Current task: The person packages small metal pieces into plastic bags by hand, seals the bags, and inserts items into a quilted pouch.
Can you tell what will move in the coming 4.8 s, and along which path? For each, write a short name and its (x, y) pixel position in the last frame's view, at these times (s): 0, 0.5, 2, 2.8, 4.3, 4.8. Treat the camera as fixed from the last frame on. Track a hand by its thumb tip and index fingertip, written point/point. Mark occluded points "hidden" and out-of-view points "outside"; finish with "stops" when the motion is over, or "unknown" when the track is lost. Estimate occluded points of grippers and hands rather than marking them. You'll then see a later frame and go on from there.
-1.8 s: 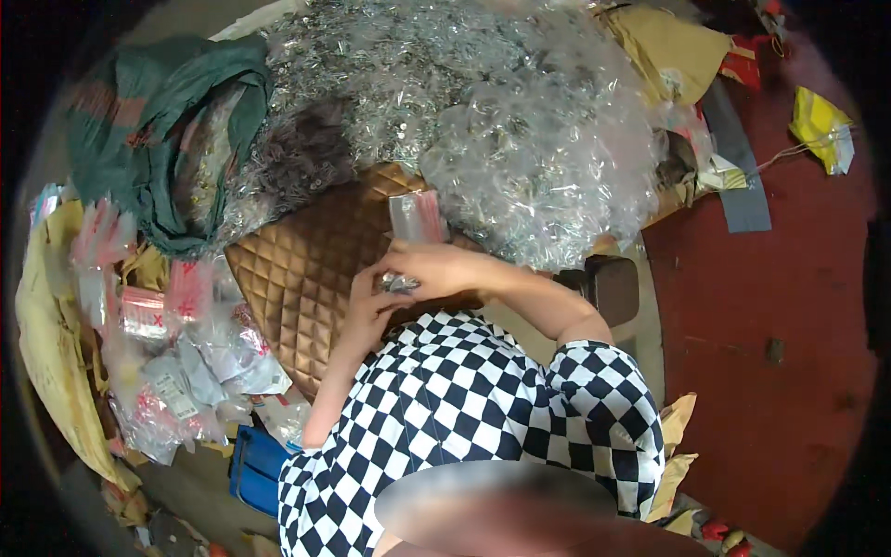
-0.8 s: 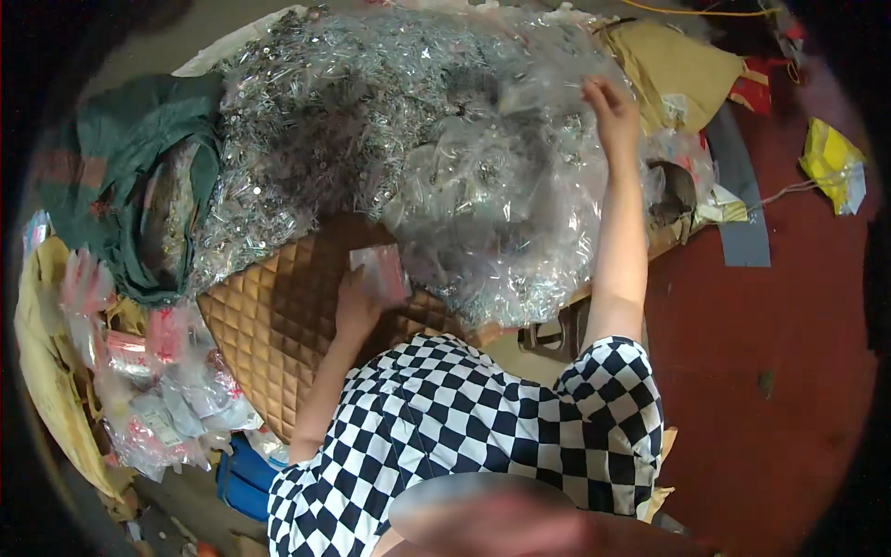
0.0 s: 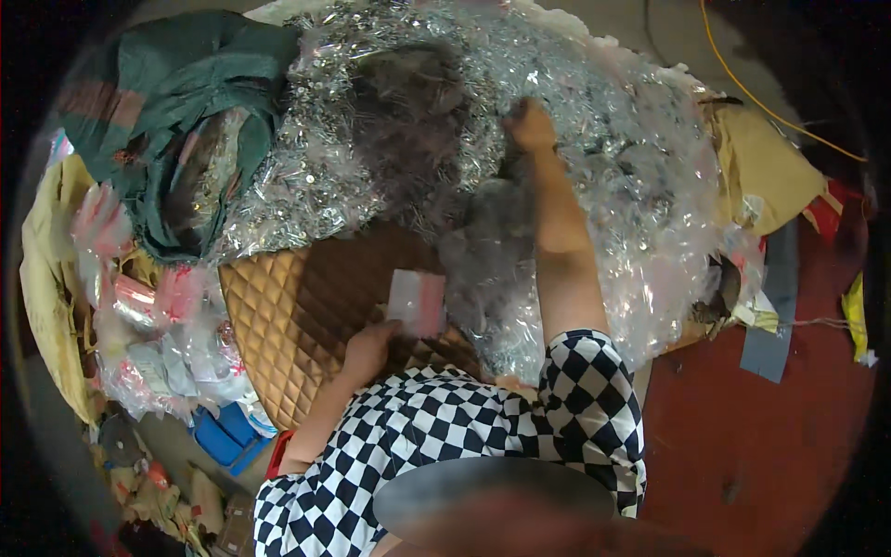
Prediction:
small clear bag of metal pieces: hidden hidden (289, 360) (275, 327) (316, 367) (364, 377)
left hand: (384, 341)/(395, 331) (377, 330)/(384, 320) (279, 366)/(277, 355) (271, 345)/(268, 334) (310, 372)/(311, 364) (361, 394)/(370, 391)
right hand: (511, 114)/(517, 106) (551, 104)/(546, 98) (233, 211)/(239, 195) (326, 237)/(330, 233) (338, 310)/(332, 292) (346, 373)/(343, 360)

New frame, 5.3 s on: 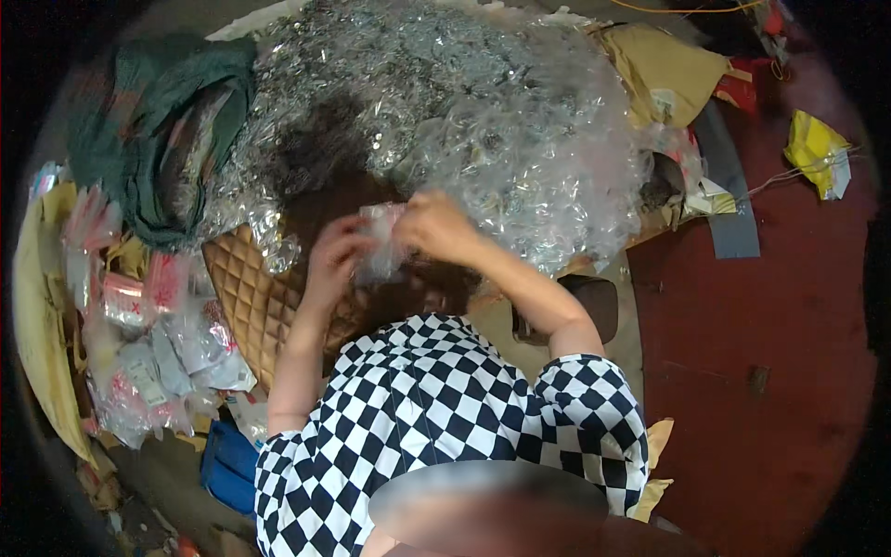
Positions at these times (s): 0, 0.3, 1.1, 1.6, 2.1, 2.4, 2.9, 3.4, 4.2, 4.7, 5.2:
small clear bag of metal pieces: (380, 253) (535, 66) hidden hidden hidden hidden hidden hidden hidden hidden hidden
small clear bag of metal pieces: hidden hidden hidden hidden (351, 310) (282, 307) (289, 274) (332, 266) (360, 272) (352, 284) (374, 286)
left hand: (359, 250)/(367, 236) (386, 259)/(377, 227) (375, 271)/(374, 263) (356, 267)/(357, 261) (351, 300)/(339, 305) (276, 317)/(269, 318) (285, 296)/(279, 277) (341, 295)/(344, 284) (353, 297)/(359, 285) (360, 306)/(363, 298) (355, 279)/(362, 273)
right hand: (403, 241)/(402, 229) (551, 58)/(546, 59) (469, 71)/(472, 59) (469, 62)/(469, 54) (296, 258)/(286, 235) (303, 254)/(295, 235) (278, 177)/(284, 168) (338, 259)/(334, 254) (364, 267)/(353, 256) (373, 292)/(369, 288) (385, 305)/(386, 295)

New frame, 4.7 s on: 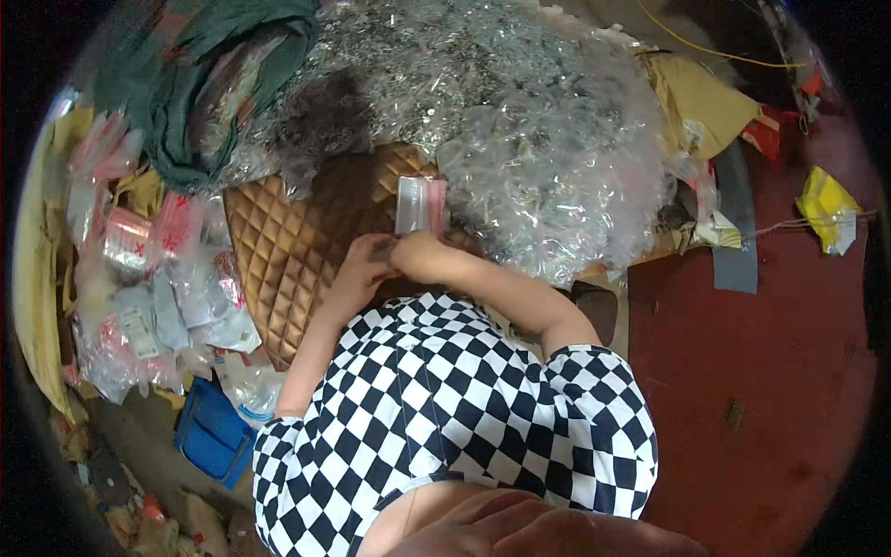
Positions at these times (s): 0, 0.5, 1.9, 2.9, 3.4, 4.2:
small clear bag of metal pieces: (386, 253) (412, 258) hidden hidden hidden hidden
small clear bag of metal pieces: hidden hidden hidden (350, 267) (291, 236) (351, 225)
left hand: (392, 277)/(397, 269) (397, 249)/(405, 243) (385, 251)/(390, 242) (350, 260)/(337, 264) (297, 274)/(282, 247) (346, 253)/(349, 244)
right hand: (403, 265)/(399, 260) (419, 279)/(419, 270) (554, 65)/(564, 61) (384, 118)/(391, 106) (330, 176)/(312, 157) (376, 212)/(359, 194)

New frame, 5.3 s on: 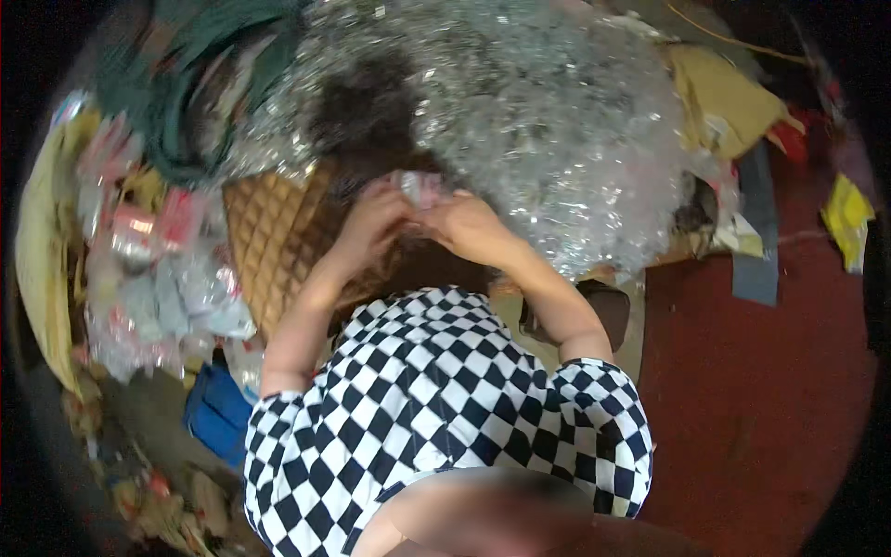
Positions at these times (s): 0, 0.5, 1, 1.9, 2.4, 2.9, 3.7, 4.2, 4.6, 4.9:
brown quilted pouch: (320, 237) (320, 237) (320, 237) (320, 237) (320, 237) (320, 237) (320, 237) (333, 248) (285, 259) (265, 270)
stack of red-striped zip bags: (422, 185) (422, 185) (422, 185) (402, 240) (398, 234) (400, 250) (353, 18) (384, 184) stops
small clear bag of metal pieces: (414, 209) (527, 181) hidden hidden hidden hidden hidden hidden hidden hidden
left hand: (410, 233)/(414, 227) (420, 173)/(423, 162) (396, 224)/(377, 211) (391, 243)/(392, 224) (395, 239)/(392, 222) (390, 249)/(393, 238) (302, 260)/(282, 244) (250, 246)/(236, 252) (162, 253)/(155, 250) (148, 268)/(142, 270)
right hand: (430, 237)/(424, 228) (554, 160)/(539, 152) (641, 119)/(657, 112) (409, 247)/(409, 204) (409, 246)/(413, 240) (409, 245)/(407, 236) (395, 25)/(417, 12) (406, 200)/(395, 179) (446, 183)/(443, 159) (440, 189)/(436, 162)

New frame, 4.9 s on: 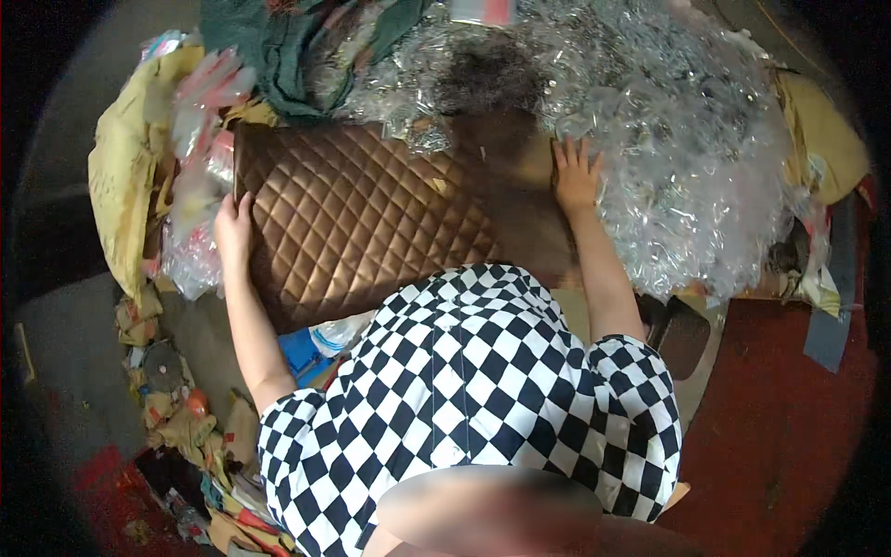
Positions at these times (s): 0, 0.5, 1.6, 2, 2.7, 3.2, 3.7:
brown quilted pouch: (369, 216) (288, 190) (575, 335) (563, 340) (567, 266) (564, 263) (576, 263)
left hand: (244, 193)/(237, 195) (143, 186)/(137, 167) (471, 306)/(482, 296) (427, 318)/(448, 295) (500, 122)/(477, 81) (479, 136)/(468, 124) (511, 160)/(506, 149)
right hand: (556, 172)/(555, 144) (485, 210)/(486, 190) (607, 339)/(604, 328) (617, 344)/(629, 326) (603, 328)/(620, 317) (599, 328)/(607, 320) (594, 331)/(610, 317)

